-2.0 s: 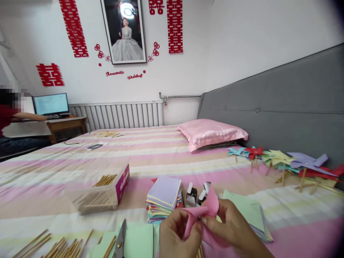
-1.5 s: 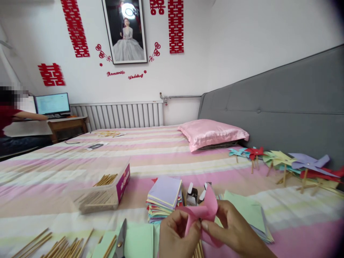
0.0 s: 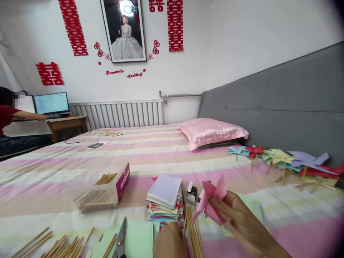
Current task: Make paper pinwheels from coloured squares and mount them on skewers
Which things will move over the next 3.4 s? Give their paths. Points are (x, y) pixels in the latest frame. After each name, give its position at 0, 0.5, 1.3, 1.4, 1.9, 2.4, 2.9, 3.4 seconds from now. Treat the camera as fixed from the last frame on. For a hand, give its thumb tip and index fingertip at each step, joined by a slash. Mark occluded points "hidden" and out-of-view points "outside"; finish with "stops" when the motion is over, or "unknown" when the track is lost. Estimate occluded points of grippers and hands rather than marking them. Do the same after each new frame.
pink paper pinwheel: (212, 199) (221, 205) (229, 218) (229, 218) (233, 221) (231, 217) (225, 214) (216, 204)
wooden skewer: (185, 225) (195, 212) (193, 210) (194, 211) (195, 213) (195, 213) (193, 212) (192, 208)
left hand: (177, 236)/(181, 238) (201, 216)/(202, 221) (186, 214)/(193, 211) (185, 215)/(193, 211) (185, 216)/(194, 212) (183, 218)/(192, 210) (183, 216)/(193, 210) (188, 214)/(195, 210)
right hand: (212, 196)/(208, 198) (221, 196)/(216, 202) (230, 213)/(224, 214) (229, 215)/(224, 214) (229, 219)/(226, 218) (231, 217)/(224, 217) (221, 208)/(214, 205) (215, 200)/(211, 199)

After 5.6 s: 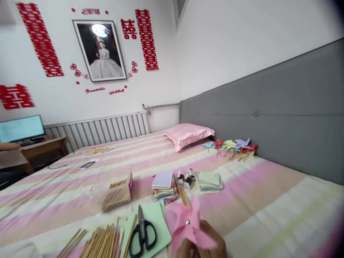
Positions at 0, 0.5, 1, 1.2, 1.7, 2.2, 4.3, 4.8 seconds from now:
pink paper pinwheel: hidden (190, 230) (171, 225) (174, 226) (189, 231) (188, 230) outside outside
wooden skewer: hidden hidden hidden hidden (177, 236) (175, 237) (172, 253) (170, 252)

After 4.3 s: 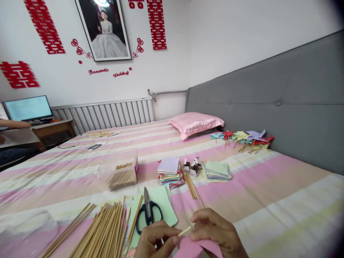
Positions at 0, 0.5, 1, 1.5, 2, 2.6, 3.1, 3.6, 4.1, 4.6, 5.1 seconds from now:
pink paper pinwheel: (197, 249) (193, 249) (193, 248) (193, 248) (194, 246) (194, 244) (194, 246) (196, 247) (195, 248) (192, 235) (192, 205)
right hand: (195, 249)/(190, 241) (195, 252)/(190, 241) (195, 250)/(190, 241) (196, 247)/(190, 240) (198, 243)/(192, 237) (199, 237)/(194, 234) (197, 241)/(193, 237) (199, 250)/(194, 242) (199, 249)/(195, 242) (199, 226)/(196, 222) (206, 204)/(200, 208)

